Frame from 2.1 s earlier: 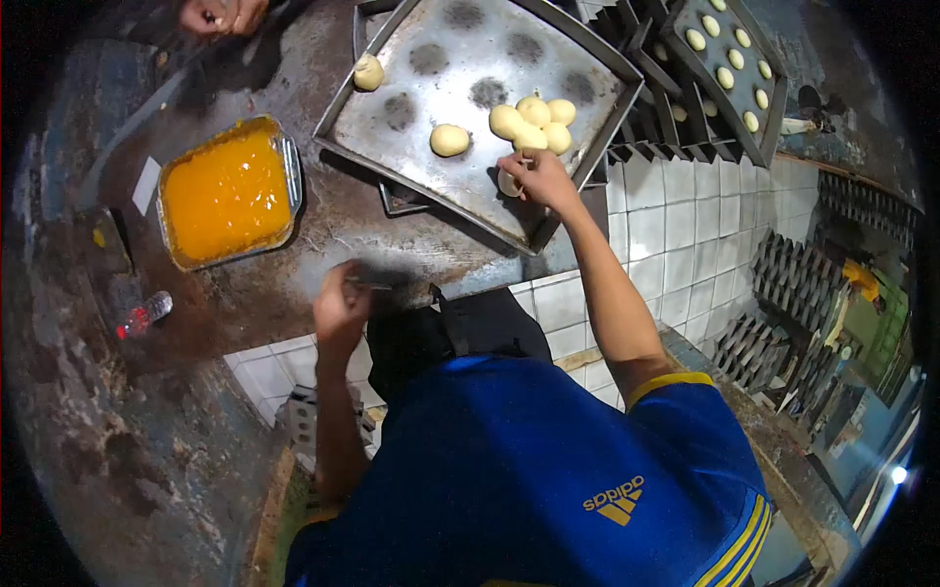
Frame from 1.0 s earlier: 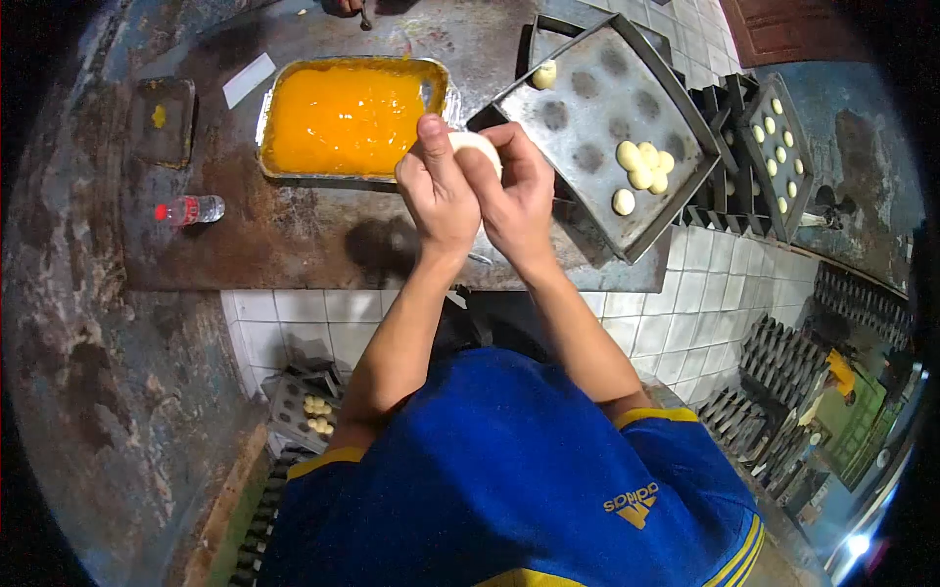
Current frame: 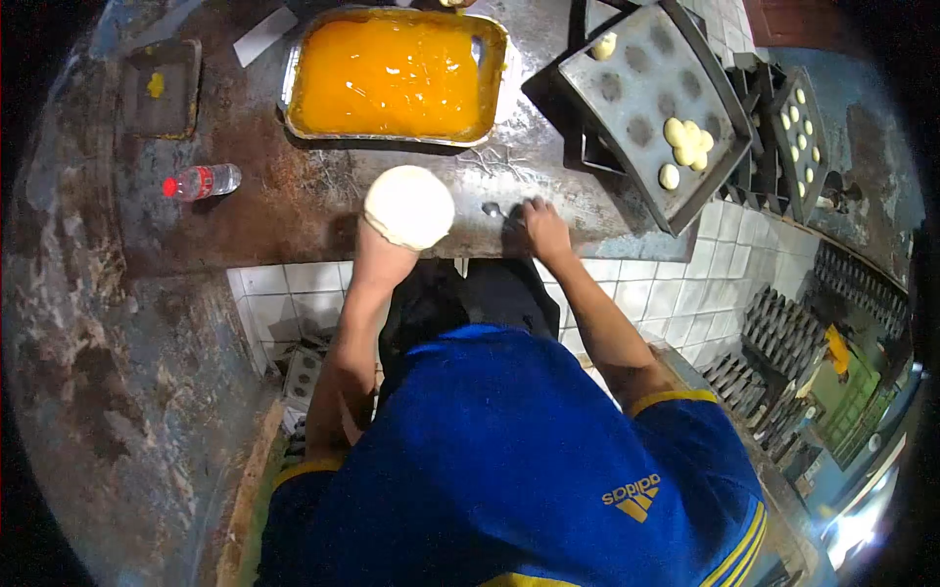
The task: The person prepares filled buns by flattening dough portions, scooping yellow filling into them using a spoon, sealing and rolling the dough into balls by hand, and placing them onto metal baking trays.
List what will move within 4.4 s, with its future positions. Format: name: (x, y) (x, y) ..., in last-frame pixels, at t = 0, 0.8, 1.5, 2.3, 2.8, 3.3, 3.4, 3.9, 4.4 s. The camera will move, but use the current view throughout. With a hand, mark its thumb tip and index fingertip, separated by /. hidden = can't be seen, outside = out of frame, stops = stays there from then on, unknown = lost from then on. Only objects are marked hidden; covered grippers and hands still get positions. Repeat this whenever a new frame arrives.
metal spoon: (508, 216) (400, 125) (429, 177) hidden hidden hidden (504, 212) stops
pale dough portion: (408, 205) (317, 225) (343, 177) (442, 203) (436, 187) (450, 176) (464, 149) (650, 154) (655, 124)
left hand: (438, 220)/(430, 190) (332, 223)/(316, 209) (364, 188)/(349, 169) (467, 263)/(468, 203) (406, 208)/(443, 187) (467, 188)/(470, 158) (485, 181)/(478, 143) (778, 212)/(780, 173) (737, 146)/(729, 104)
right hand: (522, 222)/(527, 206) (421, 134)/(410, 124) (460, 209)/(447, 182) (453, 234)/(454, 198) (432, 269)/(420, 197) (466, 247)/(467, 161) (489, 225)/(485, 161) (725, 181)/(715, 141) (724, 181)/(718, 177)

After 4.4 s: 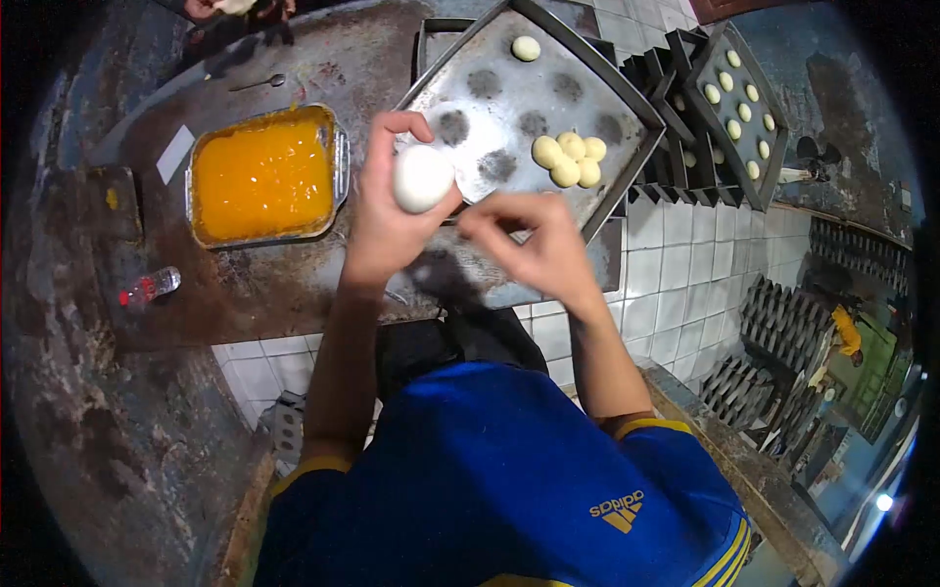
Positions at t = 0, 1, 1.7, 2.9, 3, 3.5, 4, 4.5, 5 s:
metal spoon: (371, 284) (371, 284) (371, 284) (371, 284) (371, 284) (349, 288) (268, 143) (287, 207) (221, 297)
pale dough portion: (421, 178) (498, 169) stops
pale dough portion: (587, 172) (587, 172) (594, 194) (215, 290) (236, 307) (224, 313) (214, 315) (217, 301) (219, 281)
left hand: (459, 180)/(427, 131) (515, 178)/(507, 138) (570, 208)/(577, 178) (160, 279)/(174, 270) (230, 287)/(228, 266) (223, 323)/(218, 310) (212, 321)/(210, 311) (220, 307)/(215, 295) (221, 297)/(213, 283)
right hand: (470, 231)/(470, 225) (520, 153)/(517, 127) (606, 191)/(599, 184) (159, 285)/(176, 284) (154, 335)/(173, 328) (366, 296)/(370, 285) (282, 151)/(272, 137) (297, 212)/(297, 209) (261, 320)/(235, 304)

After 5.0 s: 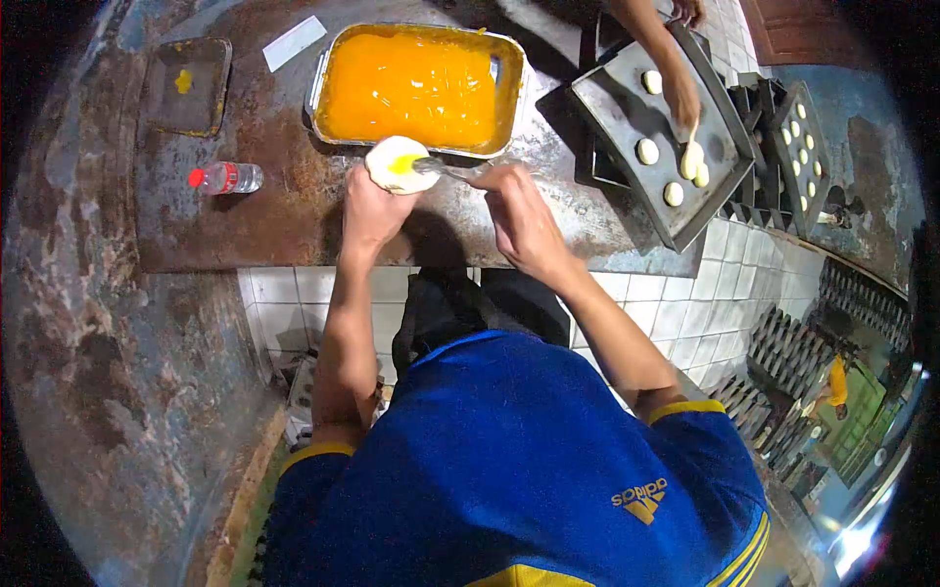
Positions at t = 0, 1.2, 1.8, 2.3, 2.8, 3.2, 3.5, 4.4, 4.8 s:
metal spoon: (445, 172) hidden hidden hidden hidden (574, 208) stops
pale dough portion: (401, 164) (455, 212) (483, 191) (626, 140) (758, 195) (688, 128) (627, 100) (618, 104) (618, 104)
pale dough portion: (701, 175) (701, 175) (701, 175) (701, 175) (701, 175) (701, 175) (701, 175) (696, 177) (705, 210)
left hand: (428, 177)/(415, 158) (458, 200)/(475, 175) (488, 176)/(497, 154) (681, 147)/(663, 100) (813, 219)/(804, 145) (696, 132)/(690, 99) (648, 132)/(627, 69) (710, 182)/(717, 156) (700, 186)/(713, 156)
right hand: (497, 211)/(482, 181) (455, 266)/(444, 161) (479, 223)/(499, 125) (642, 186)/(629, 128) (764, 201)/(754, 163) (714, 140)/(712, 112) (636, 111)/(633, 89) (717, 188)/(721, 167) (736, 208)/(723, 203)

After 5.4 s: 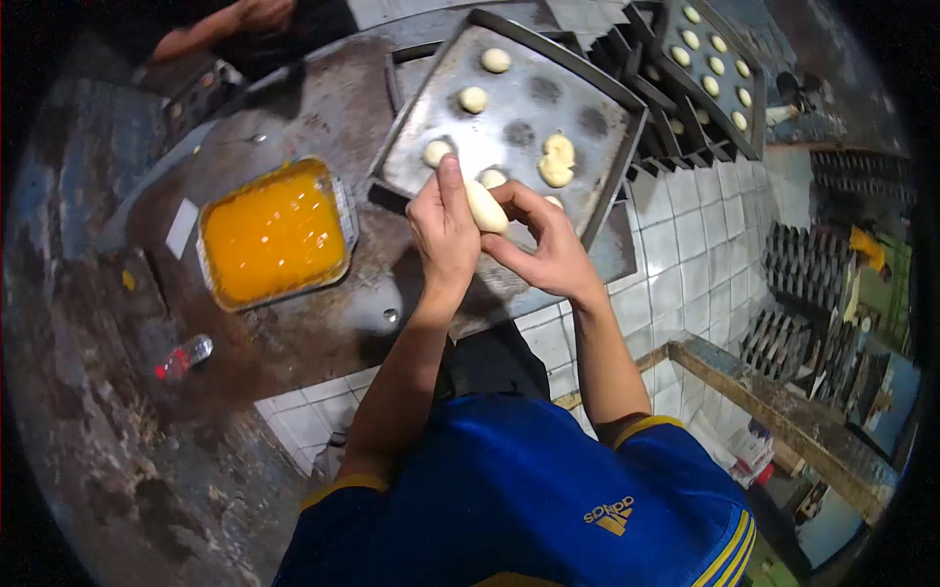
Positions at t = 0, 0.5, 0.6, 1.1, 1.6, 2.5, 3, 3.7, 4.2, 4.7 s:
metal spoon: (394, 316) (394, 316) (394, 316) (408, 313) (270, 211) (263, 339) (404, 302) (411, 310) stops
pale dough portion: (485, 207) (275, 322) (260, 334) (279, 343) (253, 360) (247, 350) (257, 355) (251, 376) (224, 393) (216, 391)
left hand: (450, 161)/(477, 194) (222, 320)/(237, 319) (202, 333)/(221, 322) (284, 350)/(276, 332) (262, 363)/(256, 347) (262, 353)/(246, 338) (276, 358)/(266, 343) (267, 396)/(263, 355) (221, 386)/(232, 359) (212, 396)/(226, 366)
right hand: (478, 243)/(483, 205) (230, 300)/(244, 302) (209, 323)/(223, 326) (420, 320)/(421, 305) (292, 218)/(277, 207) (273, 355)/(251, 345) (401, 321)/(408, 311) (249, 378)/(245, 354) (227, 395)/(220, 367) (217, 386)/(215, 365)

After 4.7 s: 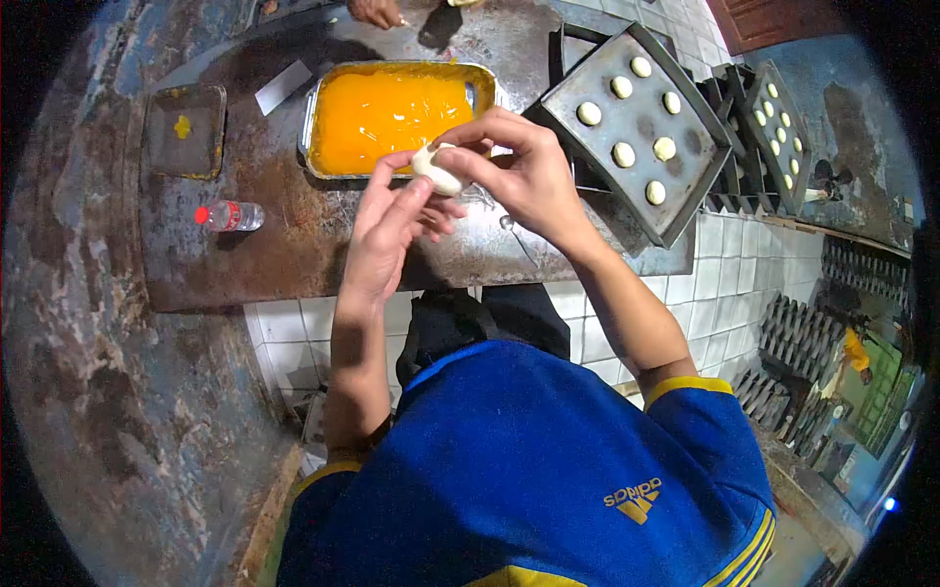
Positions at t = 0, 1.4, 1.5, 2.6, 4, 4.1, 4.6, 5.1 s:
metal spoon: (517, 238) (517, 238) (517, 238) (517, 238) (517, 238) (517, 238) (514, 232) (450, 86)
pale dough portion: (436, 170) (718, 150) (729, 154) (640, 123) stops
pale dough portion: (664, 148) (664, 148) (664, 148) hidden (519, 161) (497, 165) (435, 221) (351, 237)
left hand: (418, 177)/(432, 163) (799, 163)/(796, 128) (804, 170)/(800, 138) (645, 140)/(625, 93) (513, 102)/(521, 122) (445, 107)/(468, 118) (444, 225)/(419, 193) (363, 230)/(355, 217)
right hand: (450, 161)/(449, 142) (762, 160)/(753, 129) (764, 156)/(761, 127) (649, 127)/(652, 108) (540, 96)/(536, 110) (512, 107)/(500, 124) (525, 243)/(533, 232) (474, 96)/(463, 85)

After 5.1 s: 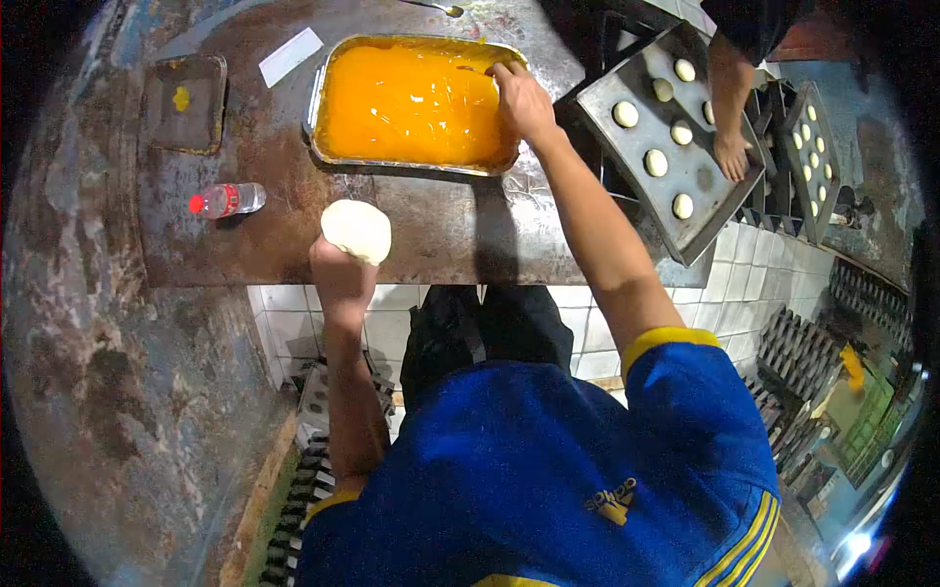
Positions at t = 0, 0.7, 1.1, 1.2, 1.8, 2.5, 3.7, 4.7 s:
metal spoon: (477, 70) (463, 156) (473, 193) (539, 209) (538, 238) stops
pale dough portion: (357, 232) (386, 196) (406, 176) (412, 185) (504, 220) (495, 202) (820, 202) (729, 178)
left hand: (370, 236)/(362, 221) (413, 200)/(396, 184) (436, 185)/(414, 169) (447, 192)/(423, 182) (530, 262)/(523, 223) (473, 200)/(493, 162) (843, 228)/(842, 183) (732, 173)/(739, 138)
right hand: (504, 85)/(493, 71) (490, 175)/(477, 167) (520, 231)/(503, 206) (551, 228)/(551, 221) (502, 261)/(505, 193) (518, 237)/(512, 179) (816, 205)/(809, 177) (726, 183)/(729, 170)

